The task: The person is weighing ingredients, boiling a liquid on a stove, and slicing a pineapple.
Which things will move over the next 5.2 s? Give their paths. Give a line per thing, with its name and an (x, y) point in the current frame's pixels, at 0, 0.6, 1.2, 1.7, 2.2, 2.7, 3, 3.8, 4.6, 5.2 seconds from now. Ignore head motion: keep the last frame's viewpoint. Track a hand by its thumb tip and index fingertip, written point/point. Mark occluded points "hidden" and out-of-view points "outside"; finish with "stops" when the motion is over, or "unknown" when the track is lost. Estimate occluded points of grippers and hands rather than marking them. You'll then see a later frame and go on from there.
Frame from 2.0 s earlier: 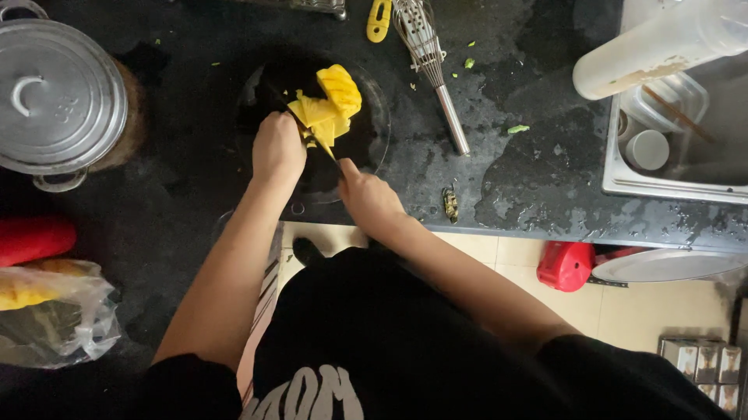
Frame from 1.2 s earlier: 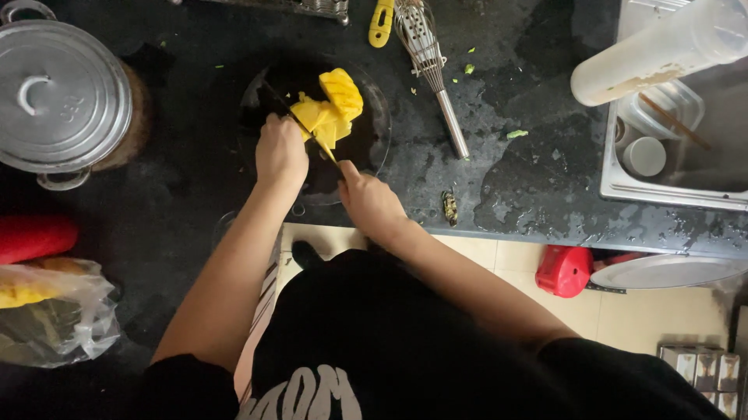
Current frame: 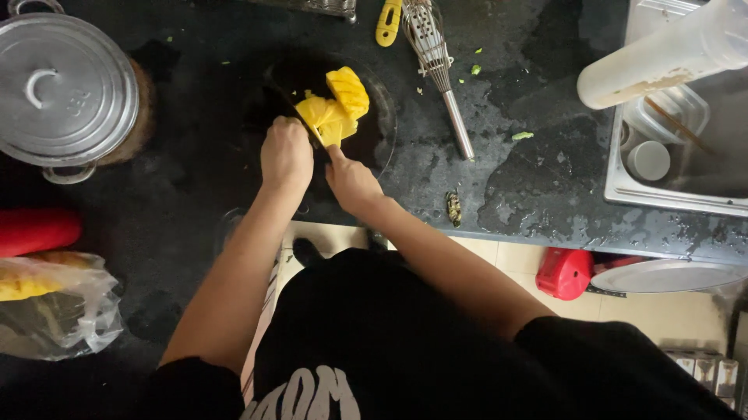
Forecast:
kitchen knife: (309, 129) (322, 142) (309, 129) (320, 141) (304, 128) (317, 142) (315, 138) (327, 139) (324, 138) (322, 131)
right hand: (329, 168)/(333, 153) (343, 183)/(351, 169) (325, 161)/(332, 151) (342, 179)/(349, 166) (324, 164)/(330, 152) (338, 178)/(347, 168) (333, 176)/(341, 166) (347, 177)/(354, 164) (348, 178)/(357, 171) (346, 172)/(354, 160)

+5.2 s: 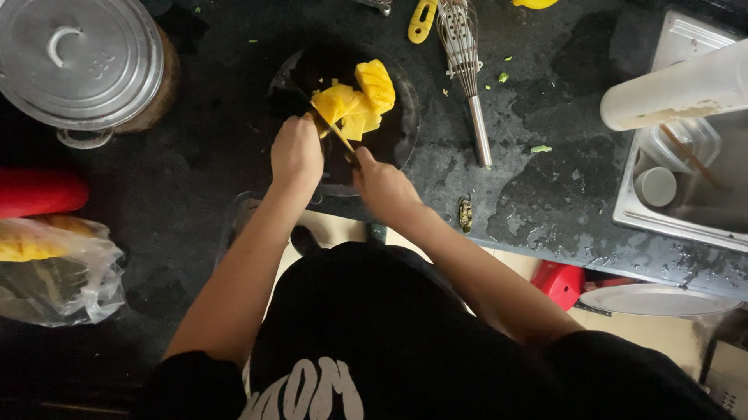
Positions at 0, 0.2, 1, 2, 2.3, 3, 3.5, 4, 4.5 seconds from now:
left hand: (310, 135)/(310, 129) (316, 133)/(313, 128) (312, 130)/(305, 121) (321, 123)/(313, 115) (324, 123)/(316, 118) (320, 126)/(313, 124) (317, 132)/(310, 130) (319, 130)/(315, 129) (321, 124)/(316, 126)
right hand: (355, 173)/(364, 161) (341, 159)/(349, 148) (364, 171)/(374, 164) (368, 170)/(378, 160) (355, 161)/(360, 148) (356, 167)/(363, 155) (351, 160)/(358, 150) (354, 162)/(361, 150) (363, 169)/(370, 157)

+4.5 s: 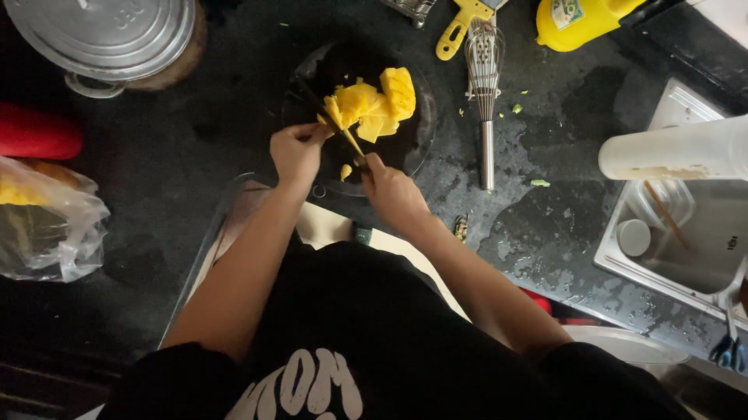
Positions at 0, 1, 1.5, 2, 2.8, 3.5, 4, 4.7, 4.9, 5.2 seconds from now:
kitchen knife: (347, 136) (343, 133) (338, 130) (360, 123) (400, 220) (363, 187) (371, 176) (376, 169) (369, 165) (352, 171)
peeled pineapple chunk: (324, 120) (325, 125) (323, 128) (362, 124) hidden hidden hidden hidden hidden hidden
peeled pineapple chunk: (399, 92) (399, 92) (399, 92) (399, 92) (380, 107) (382, 95) (376, 88) (321, 161) (317, 159) (312, 149)
left hand: (327, 126)/(321, 127) (324, 121)/(322, 129) (322, 131)/(319, 132) (374, 137)/(381, 120) (384, 125)/(388, 48) (385, 120)/(378, 46) (378, 116)/(357, 24) (316, 186)/(311, 126) (319, 179)/(301, 137) (307, 163)/(300, 132)
right hand: (364, 175)/(372, 165) (360, 169)/(368, 161) (353, 162)/(362, 150) (387, 166)/(399, 146) (438, 246)/(436, 230) (385, 215)/(384, 201) (391, 209)/(395, 196) (389, 215)/(397, 199) (390, 210)/(393, 185) (377, 210)/(375, 189)

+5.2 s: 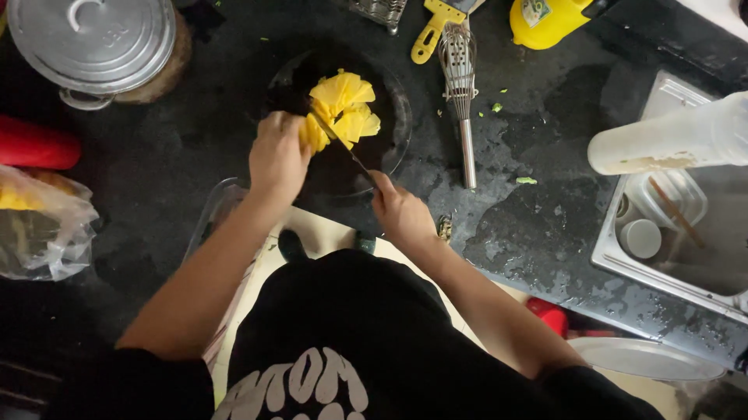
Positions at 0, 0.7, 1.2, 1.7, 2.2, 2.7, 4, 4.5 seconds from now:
kitchen knife: (351, 154) (325, 133) (333, 143) (327, 132) (326, 137) (327, 135) (332, 126) (334, 131)
left hand: (307, 149)/(299, 117) (300, 133)/(298, 113) (294, 142)/(292, 122) (302, 141)/(299, 115) (304, 140)/(300, 116) (299, 138)/(299, 117) (311, 132)/(296, 106) (312, 129)/(299, 109)
right hand: (376, 192)/(375, 172) (354, 177)/(354, 155) (364, 186)/(362, 161) (352, 172)/(352, 151) (352, 181)/(351, 157) (358, 180)/(358, 157) (360, 170)/(361, 149) (361, 177)/(365, 155)

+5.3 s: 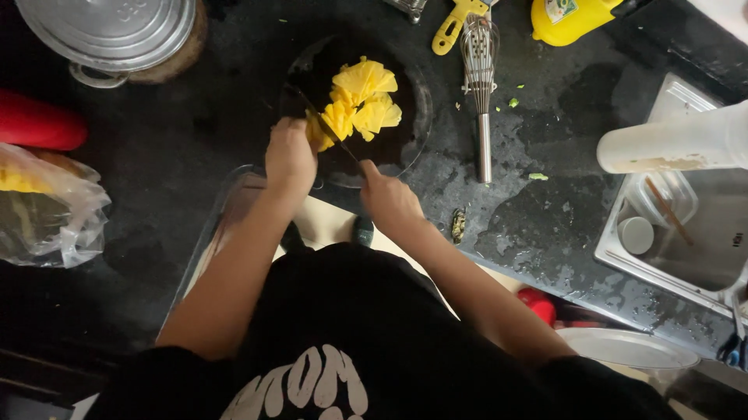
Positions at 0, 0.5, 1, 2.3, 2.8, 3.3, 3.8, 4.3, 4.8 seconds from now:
kitchen knife: (339, 142) (339, 138) (342, 140) (333, 139) (328, 135) (334, 148) (325, 147) (333, 145) (407, 149)
peeled pineapple chunk: (316, 132) (317, 131) (318, 130) (314, 134) (309, 139) (309, 139) (310, 143) (313, 145) (353, 137)
left hand: (314, 142)/(306, 125) (317, 140)/(303, 120) (315, 137)/(306, 119) (306, 134)/(300, 129) (303, 138)/(297, 132) (300, 138)/(295, 130) (305, 142)/(298, 138) (309, 145)/(302, 138) (332, 143)/(369, 108)
right hand: (366, 187)/(366, 167) (365, 180)/(368, 163) (367, 183)/(370, 163) (367, 182)/(368, 164) (352, 170)/(355, 151) (366, 186)/(366, 168) (358, 189)/(357, 170) (360, 186)/(360, 168) (418, 192)/(424, 189)

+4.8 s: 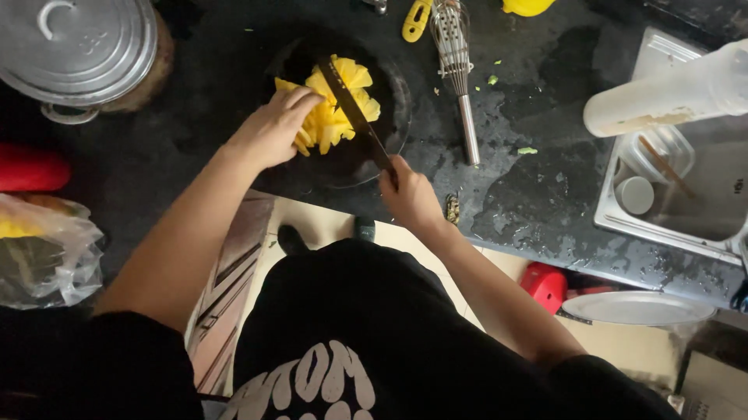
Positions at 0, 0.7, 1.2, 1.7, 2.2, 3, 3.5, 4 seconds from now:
kitchen knife: (365, 132) (375, 161) (328, 152) (312, 148) (313, 147) (318, 155) (311, 148) (303, 144)
peeled pineapple chunk: (307, 131) (306, 136) (293, 131) (287, 135) (292, 138) (288, 141) stops
left hand: (288, 140)/(316, 97) (295, 154)/(304, 115) (307, 155)/(272, 107) (297, 156)/(268, 115) (302, 157)/(269, 118) (299, 159)/(272, 122) (300, 162)/(273, 127) (299, 164)/(273, 129)
right hand: (384, 174)/(391, 169) (399, 201)/(407, 198) (365, 196)/(368, 185) (347, 193)/(348, 178) (345, 186)/(347, 172) (354, 197)/(354, 179) (342, 191)/(346, 179) (324, 182)/(326, 165)

